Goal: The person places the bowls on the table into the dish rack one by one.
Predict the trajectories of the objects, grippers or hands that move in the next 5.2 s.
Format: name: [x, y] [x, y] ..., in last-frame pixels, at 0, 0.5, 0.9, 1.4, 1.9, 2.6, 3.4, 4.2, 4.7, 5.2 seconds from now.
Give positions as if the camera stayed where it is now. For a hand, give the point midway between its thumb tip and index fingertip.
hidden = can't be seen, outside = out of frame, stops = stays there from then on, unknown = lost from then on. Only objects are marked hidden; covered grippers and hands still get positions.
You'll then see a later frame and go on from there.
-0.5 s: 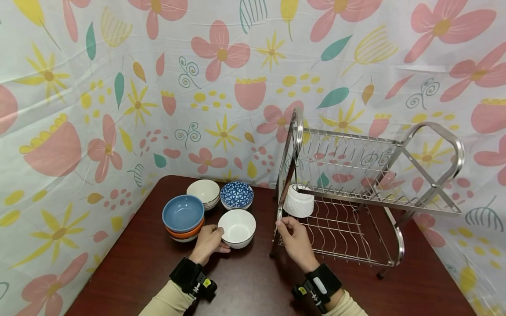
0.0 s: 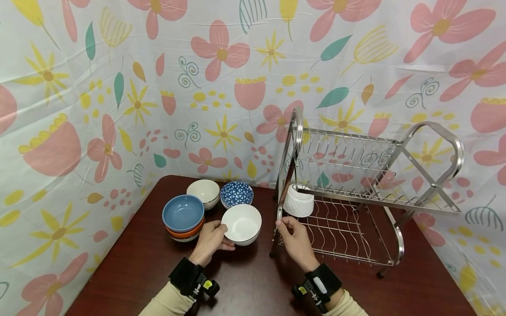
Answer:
white bowl with dark rim: [241, 225] [249, 223] [254, 222] [259, 222] [261, 222] [277, 224] [304, 222] [325, 211] [332, 203] [340, 202]
left hand: [235, 228] [241, 225] [245, 223] [249, 219] [251, 220] [258, 220] [287, 235] stops
right hand: [285, 224] [286, 222] [290, 221] [286, 222] [288, 223] [301, 221] [328, 214] [351, 210] [359, 202] [351, 198]

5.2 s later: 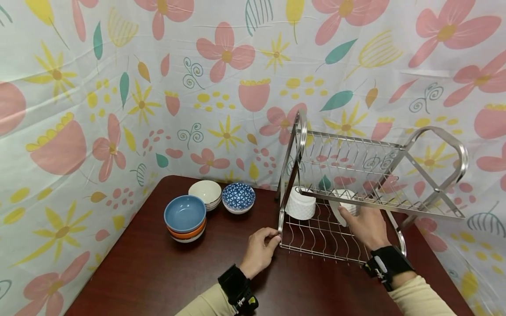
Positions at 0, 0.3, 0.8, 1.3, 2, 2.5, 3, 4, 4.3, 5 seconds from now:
right hand: [353, 201] [350, 202] [348, 205] [342, 206] [341, 210] [338, 211] [337, 213] [332, 199] [323, 202] [300, 214]

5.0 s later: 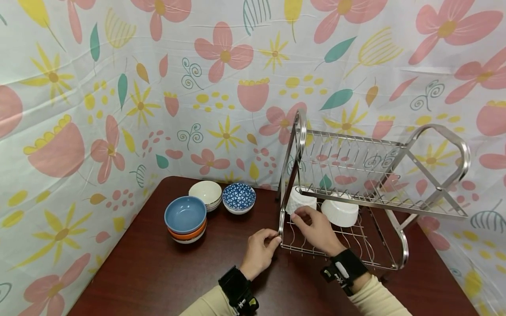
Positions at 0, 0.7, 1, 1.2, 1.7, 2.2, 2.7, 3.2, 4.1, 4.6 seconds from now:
left hand: [289, 237] [288, 238] [289, 238] [288, 238] [288, 239] [285, 243] [276, 240] [250, 231] [209, 214] [184, 209]
right hand: [301, 214] [289, 221] [288, 223] stops

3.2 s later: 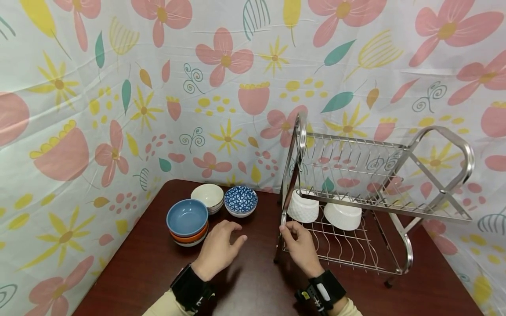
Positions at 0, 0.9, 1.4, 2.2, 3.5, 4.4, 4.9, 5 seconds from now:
plain blue bowl: [187, 218] [187, 218] [187, 218] [188, 217] [189, 213] [217, 220] [235, 229] [240, 233]
left hand: [251, 234] [210, 217] [185, 211] [178, 220] [179, 209] [208, 212] [227, 219] [232, 222]

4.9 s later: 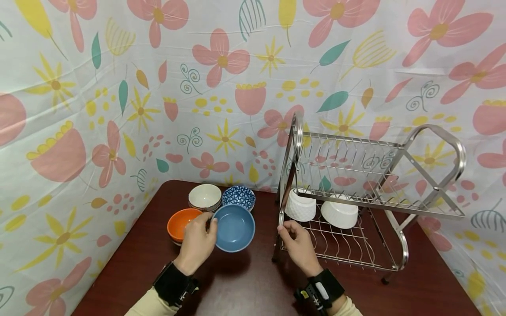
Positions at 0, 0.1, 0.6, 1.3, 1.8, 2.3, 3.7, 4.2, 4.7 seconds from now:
plain blue bowl: [233, 228] [238, 232] [251, 235] [261, 236] [277, 232] [304, 228] stops
left hand: [224, 219] [229, 221] [242, 225] [252, 225] [257, 230] [279, 244] [286, 243] stops
right hand: [286, 228] [288, 227] [294, 224] [287, 229] [302, 227] [328, 221] [312, 224] [316, 224] [319, 220]

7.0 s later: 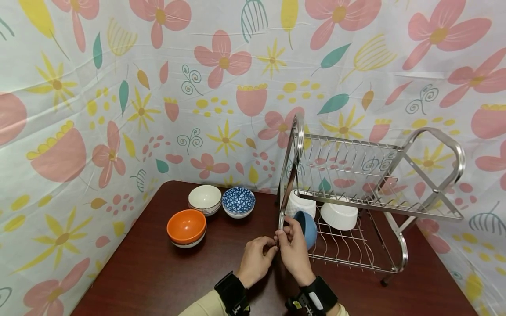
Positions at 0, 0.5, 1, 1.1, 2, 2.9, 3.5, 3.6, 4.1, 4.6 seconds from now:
left hand: [285, 247] [279, 241] [258, 232] [252, 230] [206, 218] [180, 227] [178, 221] [178, 219] [178, 217] [183, 214]

